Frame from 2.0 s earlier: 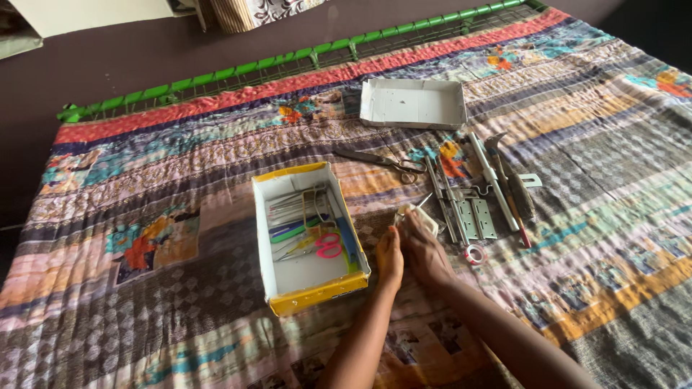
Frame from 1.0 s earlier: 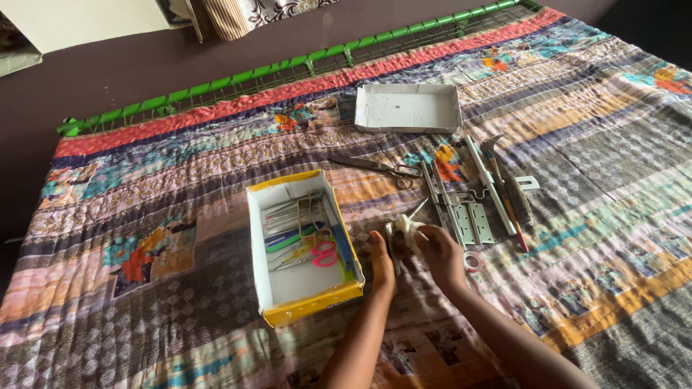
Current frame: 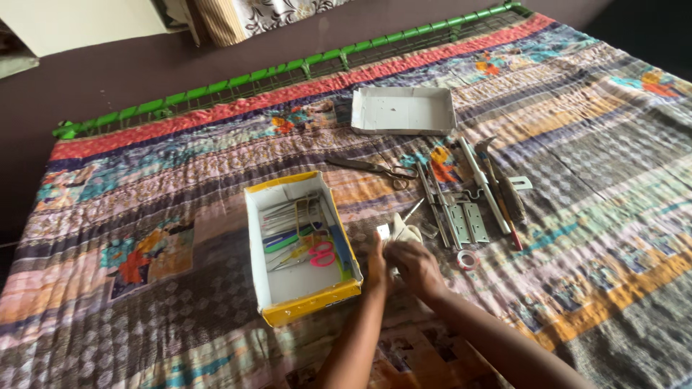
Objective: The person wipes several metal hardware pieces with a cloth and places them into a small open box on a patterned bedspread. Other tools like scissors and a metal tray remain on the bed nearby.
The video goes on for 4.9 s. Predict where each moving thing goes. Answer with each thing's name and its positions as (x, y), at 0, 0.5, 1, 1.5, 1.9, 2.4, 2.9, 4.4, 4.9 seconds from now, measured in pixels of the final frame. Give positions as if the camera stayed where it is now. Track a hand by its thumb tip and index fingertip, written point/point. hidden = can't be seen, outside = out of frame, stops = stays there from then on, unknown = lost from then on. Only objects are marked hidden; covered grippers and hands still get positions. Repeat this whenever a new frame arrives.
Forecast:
cream wiping cloth: (404, 231) (400, 231) (417, 237) (422, 234) (421, 227) (421, 226) (422, 224) (430, 249) (397, 220)
metal door hinge: (384, 236) (378, 238) (388, 249) (404, 247) (401, 244) (403, 241) (417, 244) (395, 241) (383, 230)
left hand: (374, 235)/(396, 237) (367, 238)/(394, 238) (368, 235)/(384, 231) (395, 235)/(401, 228) (390, 232)/(390, 221) (403, 234)/(396, 217) (408, 238)/(395, 217) (380, 234)/(384, 241) (384, 237)/(390, 236)
right hand: (392, 258)/(387, 248) (391, 264)/(383, 247) (415, 271)/(418, 266) (413, 280)/(409, 250) (412, 273)/(409, 259) (409, 277)/(409, 251) (427, 260)/(422, 240) (450, 261)/(436, 261) (397, 256)/(390, 229)

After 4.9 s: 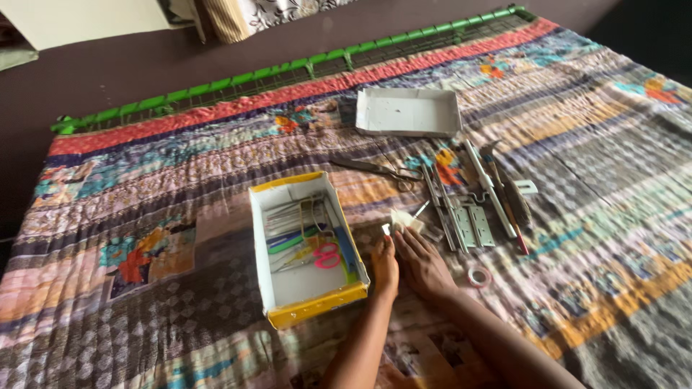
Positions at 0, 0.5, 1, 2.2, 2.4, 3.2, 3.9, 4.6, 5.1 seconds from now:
cream wiping cloth: (404, 223) (424, 244) (412, 217) (424, 234) (427, 243) (445, 243) (428, 227) (415, 214) (422, 234)
metal door hinge: (387, 232) (398, 233) (388, 226) (398, 233) (404, 234) (407, 239) (404, 242) (404, 251) (397, 234)
left hand: (388, 239)/(395, 238) (387, 235)/(389, 234) (385, 235)/(393, 232) (395, 238)/(402, 238) (391, 235)/(399, 235) (405, 237)/(408, 231) (393, 236)/(410, 235) stops
right hand: (404, 260)/(397, 232) (426, 266)/(409, 252) (400, 257)/(392, 228) (409, 274)/(405, 240) (416, 275)/(405, 245) (436, 248)/(445, 229) (413, 259)/(408, 236) (408, 238)/(399, 219) (415, 263)/(403, 242)

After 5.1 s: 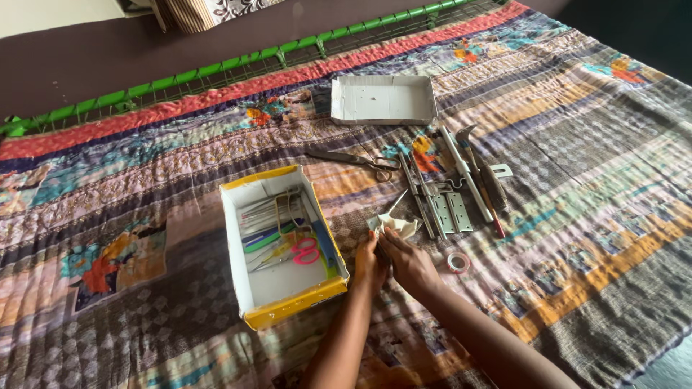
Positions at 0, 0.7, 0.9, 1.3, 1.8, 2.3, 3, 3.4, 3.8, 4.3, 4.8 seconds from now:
cream wiping cloth: (398, 226) (418, 266) (416, 287) stops
metal door hinge: (375, 227) (393, 232) (406, 230) (420, 235) (416, 236) (422, 240) (395, 240) (324, 236) (269, 236) (249, 231) (250, 232)
left hand: (369, 231)/(387, 230) (377, 224)/(394, 219) (393, 226)/(406, 229) (408, 233)/(417, 220) (404, 233)/(410, 217) (411, 242)/(415, 231) (385, 235)/(384, 228) (315, 228)/(311, 218) (213, 246)/(215, 237) (219, 250)/(219, 240) (218, 251)/(219, 240)
right hand: (393, 255)/(380, 235) (411, 287)/(407, 286) (414, 269)/(427, 244) (414, 267)/(433, 233) (415, 265)/(429, 235) (423, 261)/(422, 256) (397, 259)/(395, 245) (334, 247)/(333, 241) (267, 241)/(276, 235) (250, 234)/(260, 234) (248, 239)/(257, 231)

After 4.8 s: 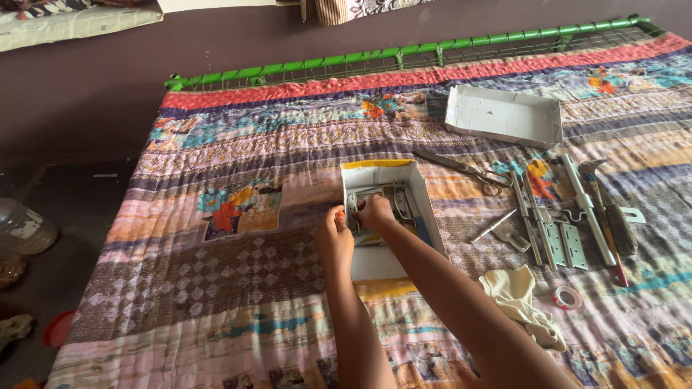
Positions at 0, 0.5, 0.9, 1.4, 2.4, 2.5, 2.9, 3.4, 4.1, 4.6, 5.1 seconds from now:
cream wiping cloth: (519, 303) (519, 303) (519, 303) (519, 303) (519, 303) (519, 303) (519, 303) (523, 302) (511, 232) (502, 257) (512, 217)
metal door hinge: (574, 246) (574, 246) (574, 246) (570, 243) (513, 232) (497, 234) (459, 237) (470, 235) (477, 239) (482, 241) (482, 251)
left hand: (340, 217)/(341, 208) (344, 213)/(343, 207) (364, 199)/(362, 191) (462, 217)/(470, 202) (512, 249)/(508, 246) (493, 237)/(501, 241) (486, 243)/(464, 233) (481, 238)/(468, 220) (489, 258)/(488, 234) (470, 241)/(486, 234) (483, 235)/(494, 235)
right hand: (351, 216)/(360, 211) (354, 211)/(360, 208) (421, 220)/(420, 216) (569, 231)/(575, 222) (532, 243)/(534, 231) (512, 247)/(512, 230) (508, 260)/(511, 251) (506, 315)/(493, 263) (504, 254)/(509, 229) (499, 292)/(489, 258) (503, 234)/(514, 210)

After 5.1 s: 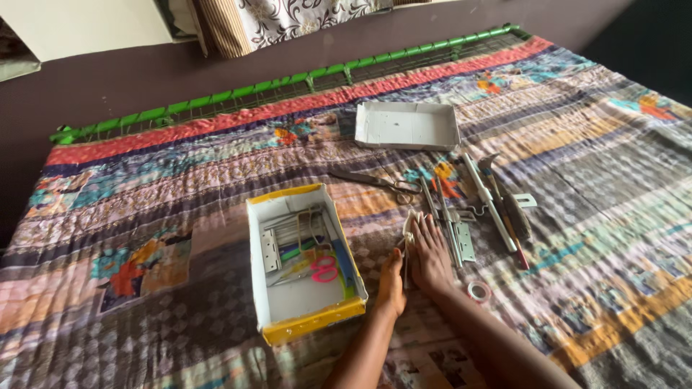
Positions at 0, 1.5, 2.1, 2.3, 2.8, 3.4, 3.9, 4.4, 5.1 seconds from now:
cream wiping cloth: (411, 229) (424, 262) (417, 276) (419, 277) (414, 242) (419, 276) (414, 244) (418, 243) (423, 241)
metal door hinge: (405, 263) (416, 267) (414, 251) (415, 251) (410, 261) (413, 251) (414, 269) (415, 254) (424, 270)
left hand: (397, 249)/(411, 246) (411, 255)/(422, 247) (406, 257)/(411, 239) (407, 255)/(414, 241) (409, 257)/(411, 237) (406, 252)/(413, 237) (407, 253)/(411, 238) (409, 252)/(417, 239) (417, 252)/(428, 247)
right hand: (412, 246)/(417, 220) (431, 255)/(430, 236) (414, 287)/(409, 272) (414, 286)/(409, 273) (417, 245)/(416, 235) (418, 286)/(413, 276) (416, 253)/(412, 242) (416, 300)/(411, 290) (430, 270)/(425, 249)

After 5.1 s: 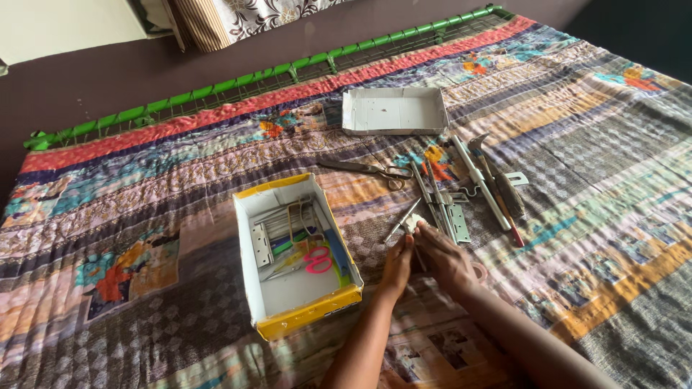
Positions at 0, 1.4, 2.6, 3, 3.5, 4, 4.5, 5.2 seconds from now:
cream wiping cloth: (414, 225) (421, 266) (425, 256) (427, 229) (429, 262) (425, 291) (443, 302) (446, 303)
metal door hinge: (416, 254) (408, 235) (416, 238) (419, 251) (417, 236) (425, 243) (428, 236) (424, 247)
left hand: (409, 236)/(419, 231) (398, 233)/(410, 224) (416, 243)/(418, 230) (413, 246)/(420, 233) (408, 241)/(410, 233) (418, 246)/(417, 237) (426, 244)/(423, 235) (424, 252)/(418, 229)
right hand: (422, 252)/(416, 232) (426, 260)/(422, 256) (437, 242)/(430, 228) (430, 250)/(419, 226) (418, 278)/(409, 256) (417, 291)/(416, 291) (428, 273)/(438, 240) (429, 284)/(431, 242)

